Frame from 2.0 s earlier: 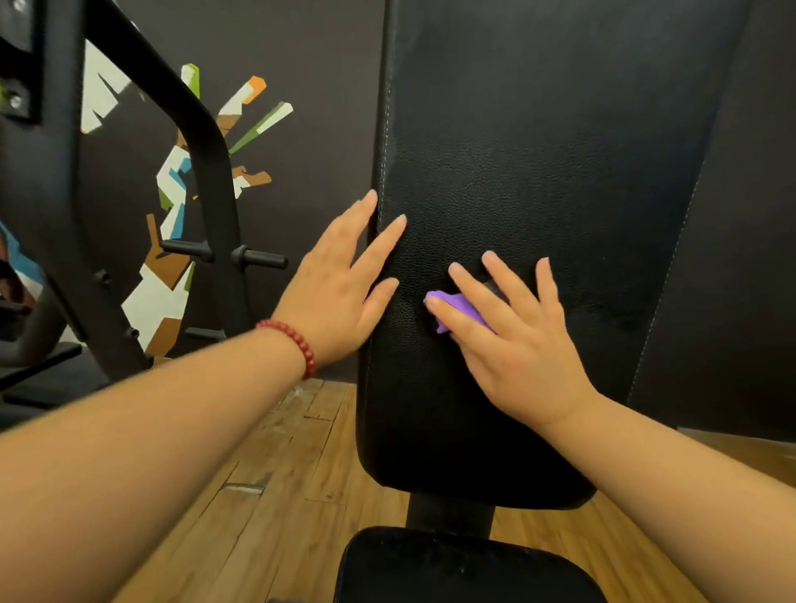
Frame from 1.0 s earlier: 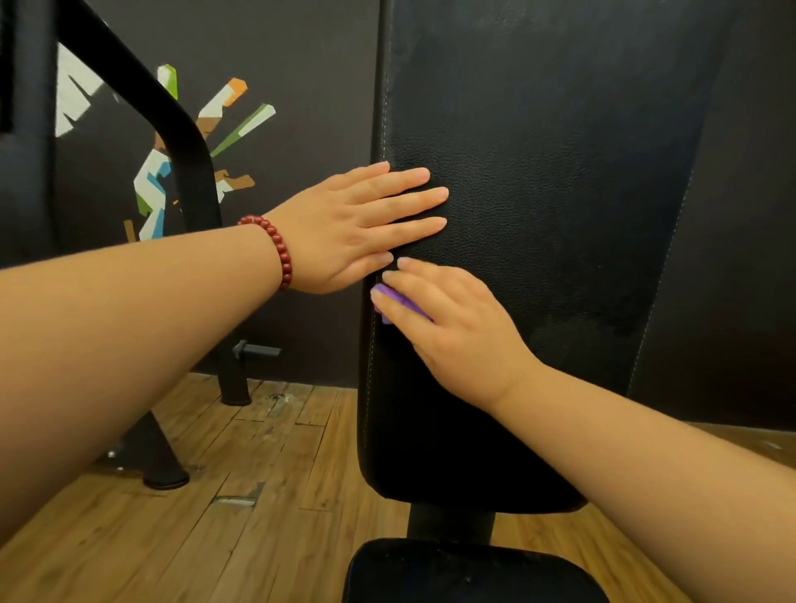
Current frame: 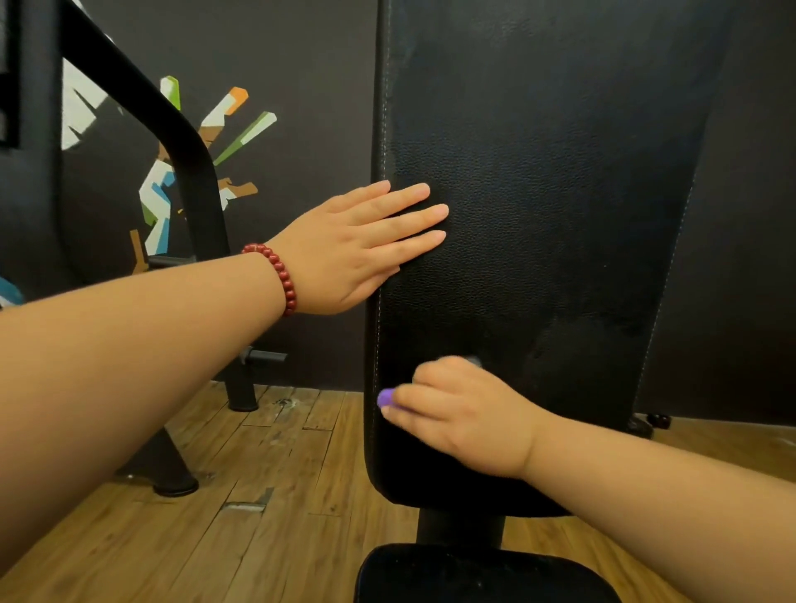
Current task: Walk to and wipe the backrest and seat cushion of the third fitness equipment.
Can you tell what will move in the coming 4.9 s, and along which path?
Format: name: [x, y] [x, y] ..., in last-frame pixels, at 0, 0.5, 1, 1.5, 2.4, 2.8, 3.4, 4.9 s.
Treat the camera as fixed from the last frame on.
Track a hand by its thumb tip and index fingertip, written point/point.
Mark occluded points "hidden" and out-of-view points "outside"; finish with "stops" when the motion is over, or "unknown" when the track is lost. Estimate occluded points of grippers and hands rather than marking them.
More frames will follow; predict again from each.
purple and black cleaning cloth: [389, 398] [420, 395] [471, 359] [517, 311] [516, 308] [516, 336] [522, 338] [569, 367]
left hand: [399, 259]/[438, 222] [410, 295]/[448, 252] [442, 314]/[455, 253] [457, 319]/[453, 254] [465, 332]/[472, 270] [475, 340]/[486, 275] [491, 351]/[502, 289] [509, 375]/[534, 320]
right hand: [402, 403]/[384, 392] [437, 402]/[414, 389] [477, 361]/[464, 348] [524, 312]/[513, 305] [546, 324]/[526, 301] [550, 351]/[521, 326] [555, 358]/[526, 332] [603, 382]/[571, 358]

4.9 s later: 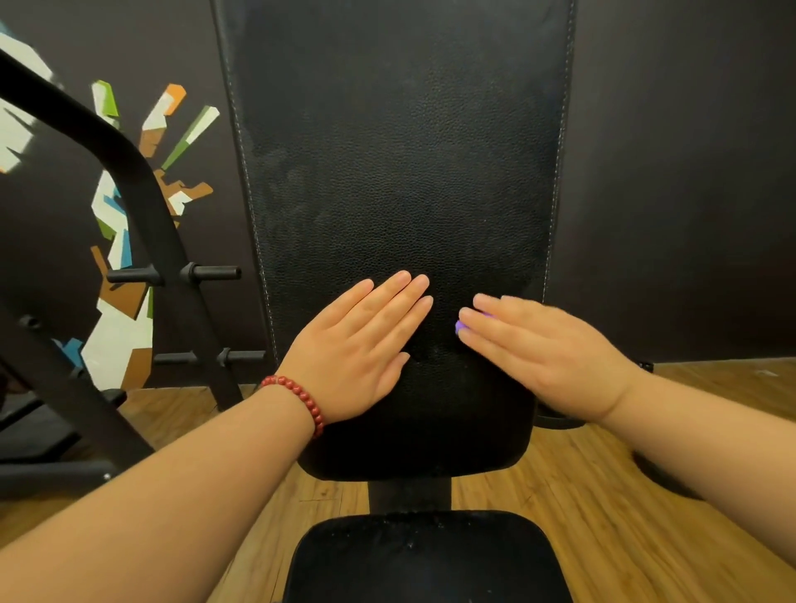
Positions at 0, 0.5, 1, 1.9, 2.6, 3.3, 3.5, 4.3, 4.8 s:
purple and black cleaning cloth: [461, 326] [475, 291] [485, 311] [466, 341] [454, 414] [447, 392] [444, 446] [443, 456] [426, 403]
left hand: [404, 342]/[421, 283] [426, 338]/[435, 273] [428, 341]/[437, 276] [430, 352]/[438, 287] [425, 391]/[443, 328] [425, 403]/[443, 334] [423, 408]/[444, 339] [390, 434]/[398, 373] [381, 418]/[381, 356]
right hand: [493, 336]/[464, 317] [510, 302]/[483, 279] [515, 332]/[490, 303] [493, 359]/[469, 334] [480, 425]/[452, 406] [474, 409]/[449, 386] [474, 456]/[443, 437] [464, 482]/[429, 464] [447, 429]/[411, 408]

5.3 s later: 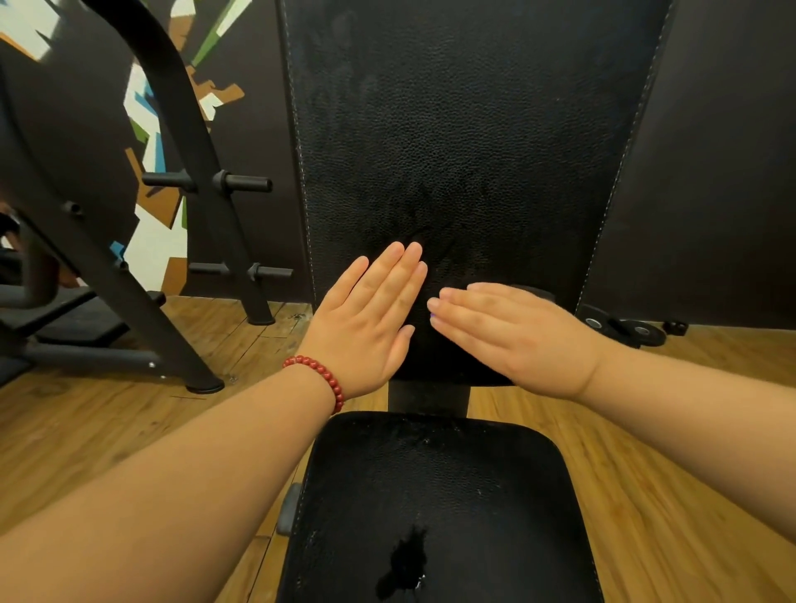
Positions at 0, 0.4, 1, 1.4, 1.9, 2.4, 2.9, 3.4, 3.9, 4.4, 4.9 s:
purple and black cleaning cloth: [537, 293] [514, 339] [464, 347] [430, 352] [400, 391] [369, 465] [391, 459] [392, 468] [381, 456] [385, 442] [386, 436]
left hand: [410, 320]/[419, 254] [409, 321]/[418, 255] [407, 321]/[417, 256] [398, 343]/[407, 278] [392, 381]/[415, 379] [363, 415]/[362, 422] [367, 398]/[363, 389] [383, 406]/[378, 418] [365, 399]/[357, 420] [335, 381]/[352, 384] [384, 376]/[412, 392]
right hand: [466, 326]/[436, 305] [455, 379]/[426, 367] [460, 336]/[431, 318] [468, 378]/[428, 348] [392, 414]/[387, 393] [422, 414]/[414, 414] [420, 414]/[405, 415] [376, 456]/[402, 420] [419, 411]/[421, 435] [436, 401]/[425, 400] [455, 374]/[397, 386]

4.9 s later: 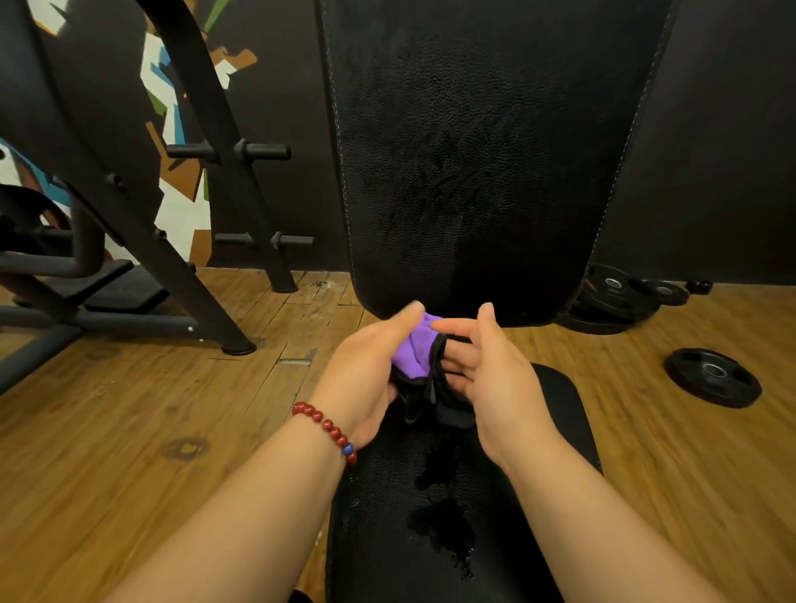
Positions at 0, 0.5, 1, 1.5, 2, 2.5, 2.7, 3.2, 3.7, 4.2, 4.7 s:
purple and black cleaning cloth: [420, 361] [413, 359] [441, 377] [431, 366] [439, 352] [439, 266] [430, 212] [415, 218] [422, 215] [424, 197] [413, 258]
left hand: [418, 309]/[441, 325] [396, 343]/[415, 318] [426, 333]/[431, 341] [400, 309]/[408, 311] [417, 308]/[402, 299] [418, 231]/[420, 220] [421, 188]/[418, 184] [411, 173]/[420, 117] [397, 171]/[415, 119] [391, 175]/[410, 123] [362, 156]/[388, 101]
right hand: [480, 306]/[428, 319] [464, 318]/[459, 313] [433, 317]/[438, 332] [410, 369]/[424, 346] [451, 308]/[444, 307] [452, 241]/[452, 235] [458, 202]/[457, 194] [413, 245]/[432, 193] [430, 241]/[411, 201] [442, 216]/[422, 185] [418, 283]/[400, 270]

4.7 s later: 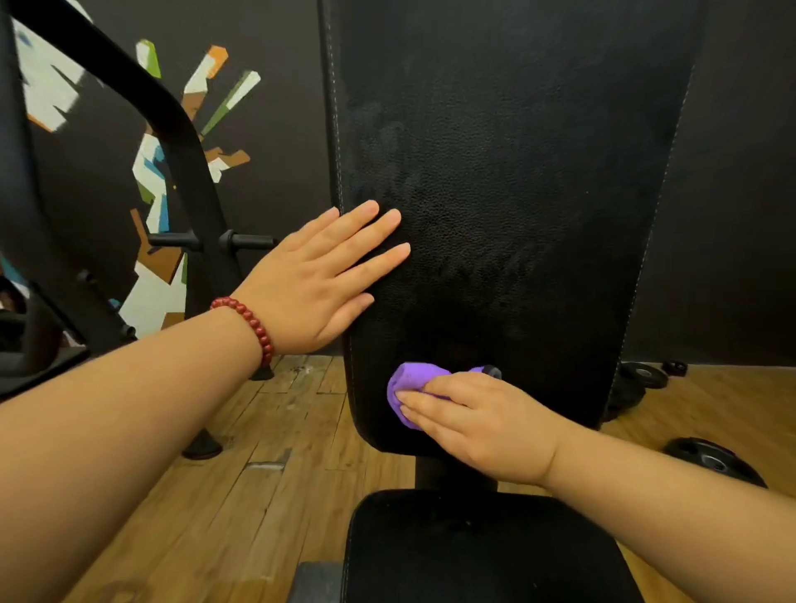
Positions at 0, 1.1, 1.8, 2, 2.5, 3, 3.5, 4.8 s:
purple and black cleaning cloth: [423, 385] [401, 308] [380, 326] [371, 357] [377, 407] [372, 384] [371, 380] [465, 260]
left hand: [371, 284]/[401, 233] [370, 288]/[401, 236] [354, 282]/[392, 234] [353, 282]/[392, 233] [361, 289]/[395, 235] [362, 290]/[396, 236] [358, 305]/[399, 255] [373, 355]/[408, 300]
right hand: [430, 416]/[407, 398] [416, 324]/[393, 303] [400, 334]/[376, 320] [390, 367]/[370, 354] [393, 426]/[369, 416] [388, 396]/[359, 384] [389, 392]/[363, 374] [482, 270]/[462, 248]

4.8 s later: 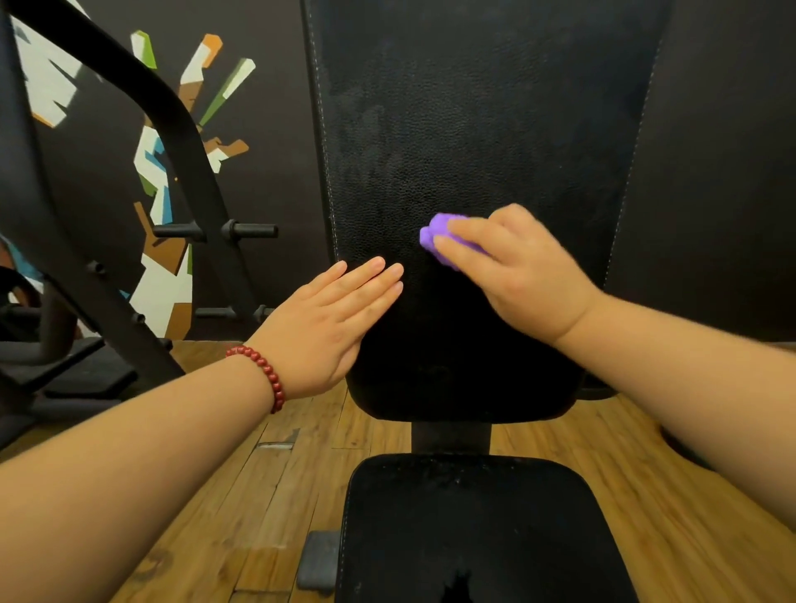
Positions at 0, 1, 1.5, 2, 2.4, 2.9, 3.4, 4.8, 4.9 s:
purple and black cleaning cloth: [446, 236] [468, 412] [497, 523] [539, 455] [543, 272] [578, 146] outside outside outside
left hand: [364, 328]/[395, 277] [407, 401]/[405, 346] [438, 489]/[428, 414] [446, 427]/[438, 354] [473, 216]/[465, 168] [539, 82]/[509, 48] outside outside outside
right hand: [463, 245]/[443, 225] [511, 447]/[461, 402] [554, 596]/[498, 507] [636, 570]/[547, 436] [640, 362]/[558, 252] [663, 199]/[598, 131] outside outside outside

